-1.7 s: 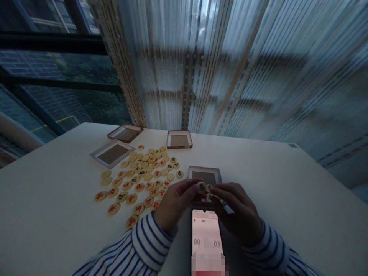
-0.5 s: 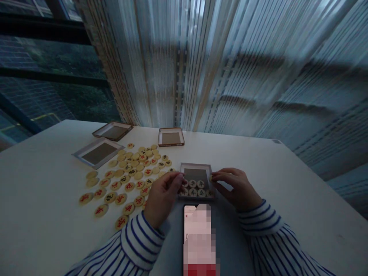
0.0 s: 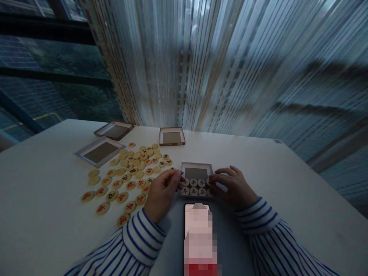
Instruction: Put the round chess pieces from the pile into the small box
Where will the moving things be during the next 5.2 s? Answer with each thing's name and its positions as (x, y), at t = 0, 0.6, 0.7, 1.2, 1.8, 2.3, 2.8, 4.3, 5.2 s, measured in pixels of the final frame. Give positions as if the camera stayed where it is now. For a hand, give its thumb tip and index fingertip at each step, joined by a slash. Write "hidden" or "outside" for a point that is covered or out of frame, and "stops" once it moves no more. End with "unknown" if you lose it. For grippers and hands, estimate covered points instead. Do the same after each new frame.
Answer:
left hand: (182, 172)/(184, 178) (183, 173)/(185, 178) (183, 173)/(185, 177) (181, 172)/(184, 177) (137, 157)/(140, 153) (133, 160)/(139, 159) (142, 158)/(146, 158) (142, 152)/(143, 147) (125, 150)/(129, 147)
right hand: (211, 185)/(210, 184) (211, 185)/(208, 184) (212, 185)/(209, 185) (219, 175)/(215, 173) (196, 161)/(194, 160) (150, 154)/(147, 151) (150, 156)/(147, 154) (146, 156)/(142, 149) (162, 152)/(163, 152)

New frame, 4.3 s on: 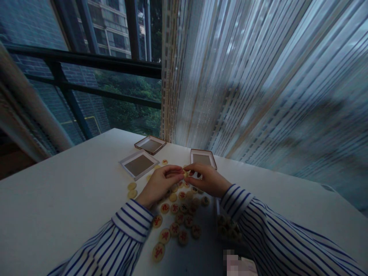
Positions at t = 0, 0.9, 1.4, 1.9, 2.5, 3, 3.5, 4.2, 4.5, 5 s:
round wooden chess piece with black character: hidden hidden hidden hidden (182, 163) (177, 168) (181, 173) (238, 196) (248, 205) (251, 211)
left hand: (184, 175)/(183, 170) (166, 169)/(168, 166) (165, 169)/(167, 167) (164, 169)/(167, 167) (165, 169)/(167, 166) (173, 167)/(176, 168) (180, 172)/(181, 173) (236, 199)/(230, 186) (250, 209)/(243, 199) (243, 211)/(240, 207)
right hand: (186, 179)/(182, 171) (194, 175)/(194, 175) (185, 169)/(182, 171) (183, 169)/(180, 170) (182, 168)/(180, 162) (180, 173)/(176, 165) (186, 177)/(184, 169) (243, 207)/(237, 192) (251, 214)/(247, 201) (253, 218)/(251, 206)

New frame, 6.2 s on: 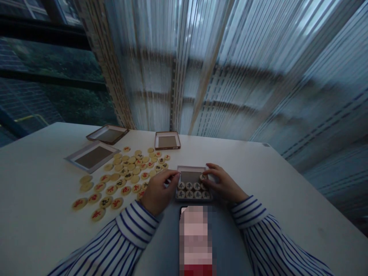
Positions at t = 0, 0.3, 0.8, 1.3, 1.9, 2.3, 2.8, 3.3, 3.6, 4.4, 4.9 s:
left hand: (179, 175)/(181, 177) (178, 176)/(181, 178) (179, 176)/(181, 178) (179, 176)/(181, 178) (180, 177)/(182, 179) (180, 177)/(181, 180) (177, 177)/(180, 179) (179, 181)/(181, 180) (182, 181)/(175, 192) (144, 173)/(141, 159) (149, 172)/(150, 160)
right hand: (203, 180)/(202, 176) (203, 180)/(202, 176) (204, 182)/(202, 176) (202, 179)/(198, 176) (203, 179)/(199, 175) (204, 183)/(198, 176) (211, 174)/(206, 170) (208, 177)/(204, 172) (214, 169)/(216, 176) (208, 173)/(210, 162) (203, 172)/(203, 167)

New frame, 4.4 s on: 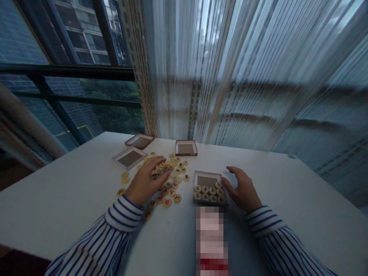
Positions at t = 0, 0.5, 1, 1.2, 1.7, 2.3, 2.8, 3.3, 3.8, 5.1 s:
round wooden chess piece with black character: (183, 170) (183, 170) (183, 170) (183, 170) (184, 168) (180, 170) (183, 174) (188, 180) (197, 180) (215, 179)
left hand: (170, 171)/(167, 160) (172, 172)/(173, 163) (168, 166)/(169, 161) (166, 164)/(168, 160) (168, 165)/(170, 161) (178, 166)/(181, 171) (181, 171)/(184, 169) (185, 177)/(188, 176) (196, 179)/(198, 177) (197, 176)/(195, 171)
right hand: (223, 178)/(226, 169) (218, 177)/(219, 173) (188, 173)/(188, 168) (183, 171)/(185, 167) (183, 171)/(185, 168) (180, 173)/(183, 168) (182, 178)/(187, 173) (187, 184)/(189, 176) (196, 186)/(197, 177) (215, 182)/(216, 177)

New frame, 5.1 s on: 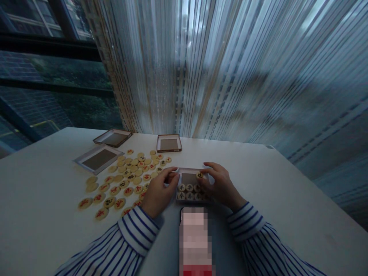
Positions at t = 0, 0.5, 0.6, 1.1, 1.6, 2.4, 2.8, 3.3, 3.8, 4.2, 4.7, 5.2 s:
left hand: (179, 175)/(178, 169) (178, 177)/(179, 172) (178, 178)/(179, 173) (178, 179)/(181, 175) (178, 179)/(181, 176) (178, 179)/(181, 176) (178, 179)/(181, 176) (178, 180)/(181, 177) (178, 180)/(181, 177) (178, 182)/(181, 179) (181, 189)/(184, 183) (180, 189)/(184, 183)
right hand: (200, 178)/(200, 173) (197, 180)/(198, 176) (197, 181)/(197, 177) (196, 181)/(197, 177) (196, 182)/(197, 178) (198, 182)/(194, 176) (197, 182)/(194, 177) (206, 181)/(202, 176) (206, 181)/(202, 177) (211, 175)/(209, 171) (211, 179)/(208, 176) (210, 179)/(206, 176)

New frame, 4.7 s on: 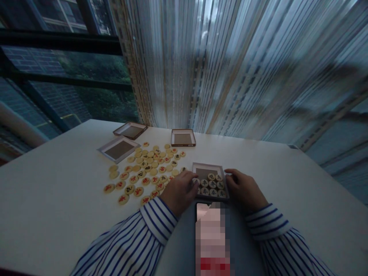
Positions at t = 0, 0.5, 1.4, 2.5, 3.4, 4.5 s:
left hand: (197, 183)/(199, 178) (196, 183)/(200, 178) (193, 181)/(196, 177) (145, 208)/(146, 196) (124, 200)/(123, 187) (127, 192)/(130, 182)
right hand: (227, 176)/(223, 173) (226, 176)/(221, 173) (228, 174)/(224, 169) (216, 177)/(215, 169) (176, 194)/(174, 178) (160, 199)/(156, 188)

